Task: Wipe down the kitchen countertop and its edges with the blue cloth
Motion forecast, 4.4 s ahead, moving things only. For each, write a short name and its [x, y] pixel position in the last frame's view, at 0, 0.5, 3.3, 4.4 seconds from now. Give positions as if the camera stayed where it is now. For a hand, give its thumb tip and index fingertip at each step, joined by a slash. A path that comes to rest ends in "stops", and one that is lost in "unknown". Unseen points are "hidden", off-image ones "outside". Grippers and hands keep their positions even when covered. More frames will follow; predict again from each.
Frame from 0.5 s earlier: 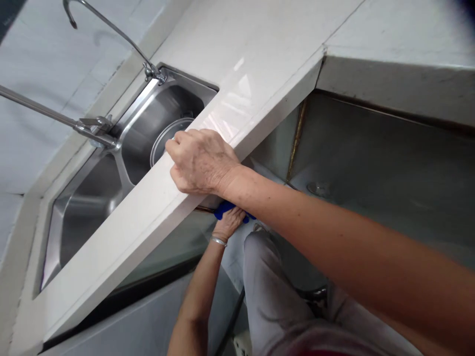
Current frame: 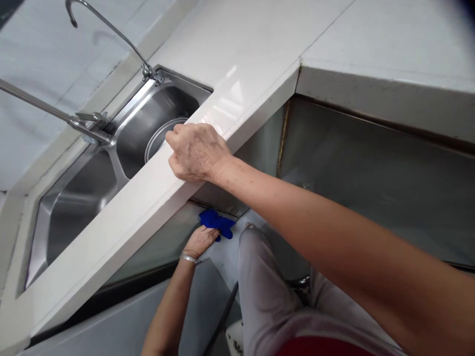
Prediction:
blue cloth: [217, 222] [212, 221] hidden [239, 171]
left hand: [213, 235]/[220, 232] [207, 234]/[209, 236] [201, 131]/[210, 133] [197, 125]/[206, 129]

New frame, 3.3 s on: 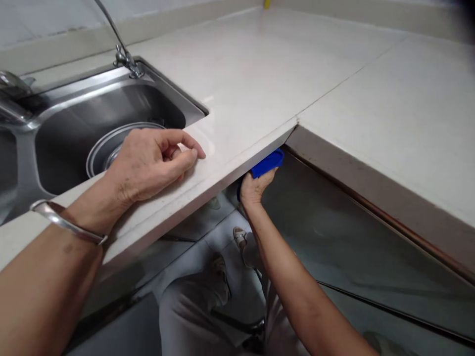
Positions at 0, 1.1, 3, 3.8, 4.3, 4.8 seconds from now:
blue cloth: hidden [217, 203] hidden [278, 181] [256, 190] [255, 217]
left hand: [192, 157]/[201, 160] [190, 148]/[198, 154] [186, 146]/[196, 150] [181, 149]/[195, 159] [180, 147]/[195, 156] [176, 148]/[194, 157]

